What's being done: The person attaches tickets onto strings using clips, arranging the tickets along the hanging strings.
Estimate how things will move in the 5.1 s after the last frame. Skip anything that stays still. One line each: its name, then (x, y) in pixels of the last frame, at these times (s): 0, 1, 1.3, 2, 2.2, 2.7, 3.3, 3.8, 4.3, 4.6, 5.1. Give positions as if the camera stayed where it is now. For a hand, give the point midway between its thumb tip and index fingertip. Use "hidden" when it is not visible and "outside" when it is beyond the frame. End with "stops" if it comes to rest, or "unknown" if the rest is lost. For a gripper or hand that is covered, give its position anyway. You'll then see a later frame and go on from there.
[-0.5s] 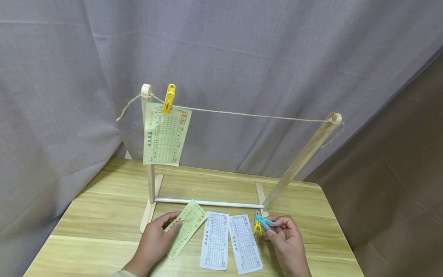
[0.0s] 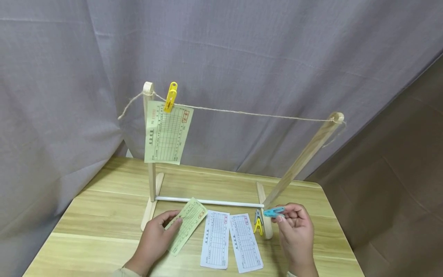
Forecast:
light green paper ticket: (186, 225) (204, 201) (203, 192) (207, 185) (207, 183) (209, 173) (211, 163) (210, 154) (213, 152) stops
blue plastic clothespin: (274, 212) (262, 171) (258, 162) (257, 147) (258, 142) (254, 132) (247, 121) (240, 108) (227, 104) (224, 104) (222, 103)
left hand: (191, 214) (201, 194) (201, 185) (204, 176) (204, 174) (205, 165) (207, 153) (206, 146) (209, 143) stops
right hand: (286, 211) (275, 172) (273, 162) (272, 147) (274, 142) (272, 132) (263, 120) (255, 107) (242, 100) (237, 100) (233, 98)

